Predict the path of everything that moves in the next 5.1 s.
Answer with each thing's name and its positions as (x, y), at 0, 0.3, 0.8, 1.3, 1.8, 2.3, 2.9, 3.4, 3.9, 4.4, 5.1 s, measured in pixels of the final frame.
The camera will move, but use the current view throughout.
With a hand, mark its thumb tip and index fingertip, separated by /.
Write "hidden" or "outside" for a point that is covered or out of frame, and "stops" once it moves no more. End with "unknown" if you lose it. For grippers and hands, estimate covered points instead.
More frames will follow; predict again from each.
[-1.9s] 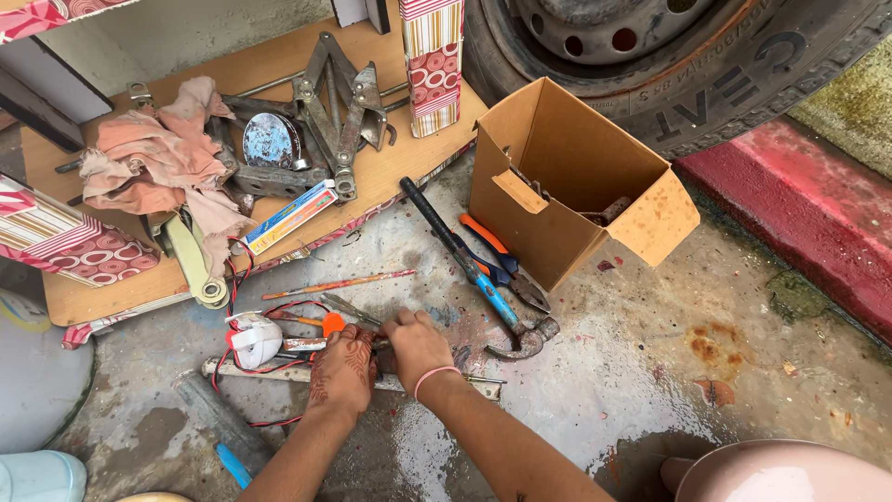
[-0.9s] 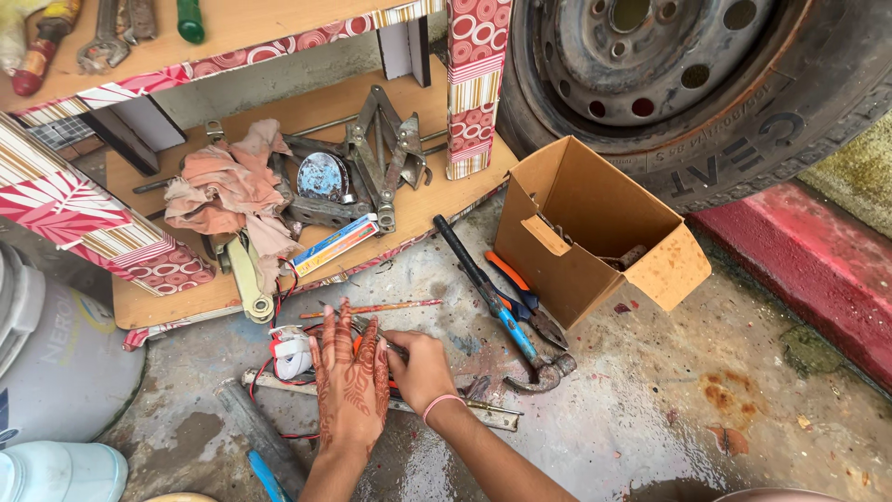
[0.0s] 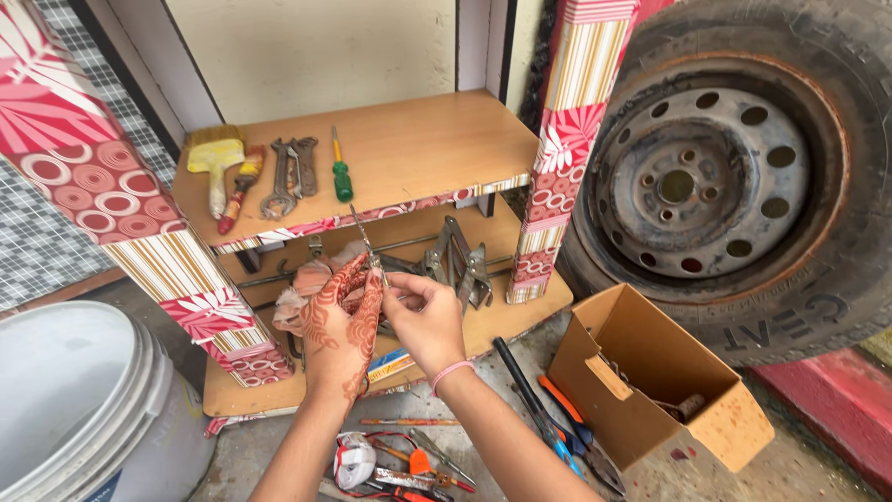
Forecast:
small clear-handled tester screwdriver: (372, 257) (342, 196) (316, 148) (338, 155) (352, 171) (348, 166) (351, 168) (347, 156) stops
left hand: (378, 276)/(367, 257) (344, 207)/(336, 192) (314, 164)/(311, 166) (331, 169)/(335, 171) (338, 175)/(341, 170) (335, 170)/(338, 163) (357, 182)/(358, 170) (425, 262)/(417, 240) (471, 374)/(458, 355) (500, 479)/(497, 468) outside
right hand: (384, 294)/(382, 283) (353, 226)/(356, 218) (317, 171)/(329, 173) (331, 168)/(346, 167) (340, 177)/(357, 173) (338, 169)/(353, 171) (357, 167)/(363, 169) (422, 247)/(425, 246) (471, 367)/(473, 359) (504, 486)/(505, 472) outside

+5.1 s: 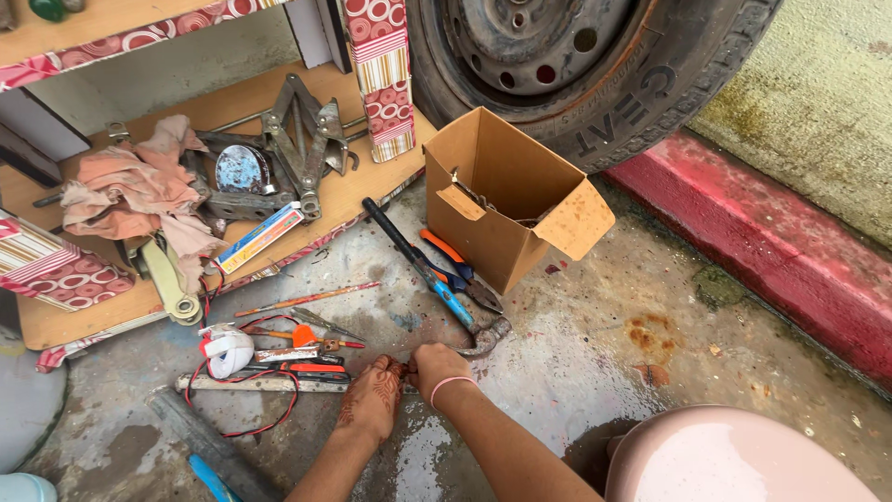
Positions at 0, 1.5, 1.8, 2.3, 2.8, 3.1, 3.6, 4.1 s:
small yellowish tester screwdriver: (406, 371) hidden hidden hidden hidden outside outside hidden
left hand: (393, 379)/(393, 375) (354, 366)/(353, 354) (327, 334)/(324, 320) (225, 189)/(223, 180) (46, 12)/outside outside (12, 14)/outside (77, 52)/(60, 13)
right hand: (414, 380)/(416, 375) (370, 366)/(372, 353) (343, 332)/(342, 322) (232, 209)/(252, 198) (87, 48)/(95, 41) outside outside outside

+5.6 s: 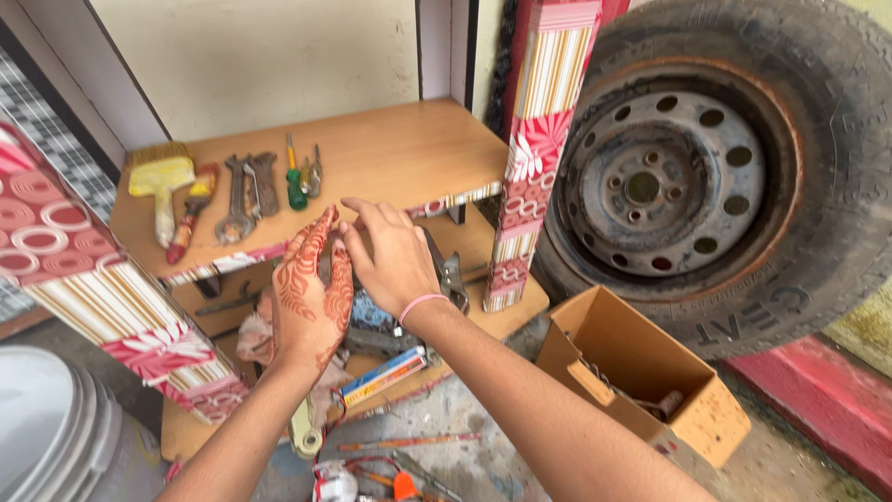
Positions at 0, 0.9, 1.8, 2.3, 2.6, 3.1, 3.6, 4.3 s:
grey-green tester screwdriver: (422, 474) (422, 474) (424, 465) (406, 457) (406, 445) (396, 405) (369, 315) (323, 203)
left hand: (341, 244)/(333, 209) (440, 421)/(434, 390) (404, 468)/(400, 458) (415, 483)/(388, 432) (413, 454)/(391, 425) (394, 404)/(386, 389) (373, 334)/(369, 310) (315, 244)/(308, 219)
right hand: (346, 229)/(346, 204) (446, 406)/(441, 382) (435, 485)/(435, 456) (430, 482)/(426, 456) (433, 490)/(427, 452) (411, 421)/(410, 405) (380, 332)/(381, 306) (322, 236)/(314, 200)

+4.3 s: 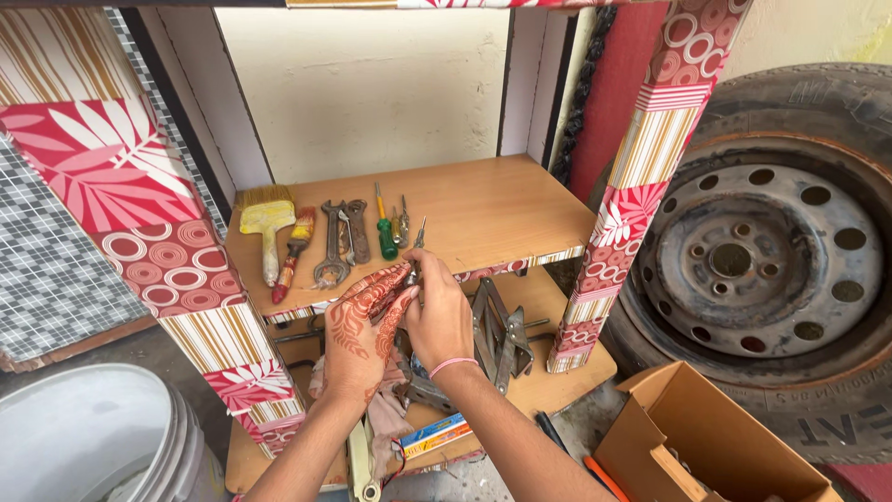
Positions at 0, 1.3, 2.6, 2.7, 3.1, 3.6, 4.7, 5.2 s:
grey-green tester screwdriver: (415, 255) (401, 218) stops
left hand: (412, 297)/(406, 272) (396, 242)/(394, 233) (370, 242)/(382, 257) (390, 250)/(385, 241) (445, 276)/(443, 259) (472, 401)/(471, 382) (454, 492)/(457, 462) (446, 487)/(452, 477)
right hand: (416, 288)/(413, 255) (404, 253)/(397, 215) (404, 237)/(412, 214) (409, 241)/(416, 217) (447, 275)/(443, 258) (484, 402)/(480, 380) outside/(479, 467) (471, 489)/(473, 477)

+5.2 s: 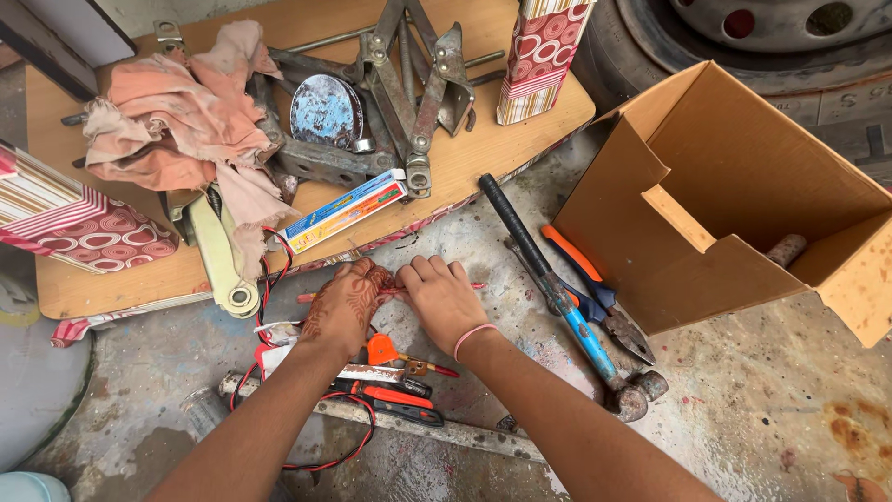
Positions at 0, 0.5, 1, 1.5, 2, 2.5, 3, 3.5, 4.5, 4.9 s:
long thin red paint-stained brush: (392, 291) (380, 279) (372, 246) (208, 74) outside outside outside outside outside outside
left hand: (371, 298)/(379, 287) (370, 280)/(378, 276) (370, 246)/(368, 250) (185, 106)/(241, 62) outside outside outside outside outside outside
right hand: (401, 297)/(404, 284) (389, 284)/(397, 274) (383, 269)/(401, 253) (261, 100)/(278, 78) outside outside outside outside outside outside

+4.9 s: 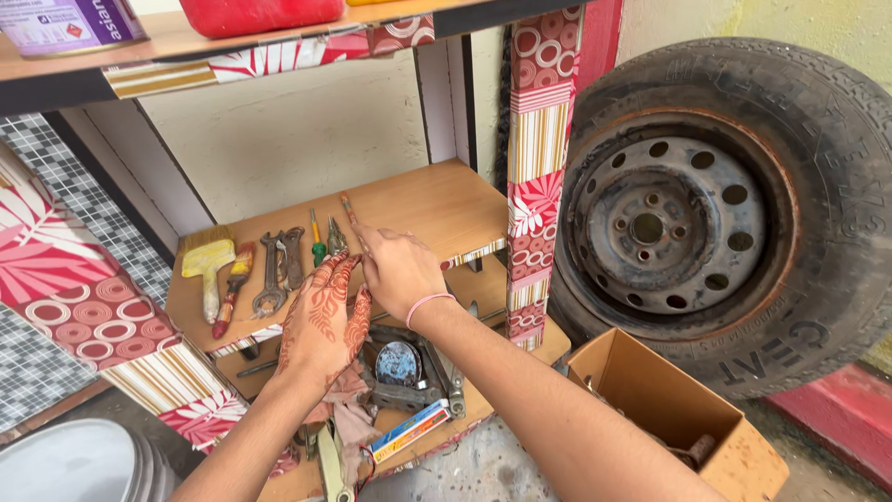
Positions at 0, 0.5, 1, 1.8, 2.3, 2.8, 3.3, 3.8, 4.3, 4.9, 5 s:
long thin red paint-stained brush: (357, 227) (343, 214) stops
small orange-handled paintbrush: outside outside outside hidden hidden hidden (446, 475) (428, 417) (412, 312) (341, 200) (342, 202)
left hand: (362, 293)/(353, 258) (397, 370)/(392, 334) (429, 435)/(420, 397) outside outside outside outside/(430, 480) (435, 441)/(432, 424) (428, 353)/(411, 320) (343, 231)/(347, 229) (342, 234)/(345, 235)
right hand: (370, 256)/(358, 226) (407, 336)/(393, 307) (435, 400)/(422, 382) outside outside outside outside/(476, 484) (439, 435)/(450, 446) (420, 348)/(421, 341) (348, 226)/(355, 228) (347, 224)/(357, 230)

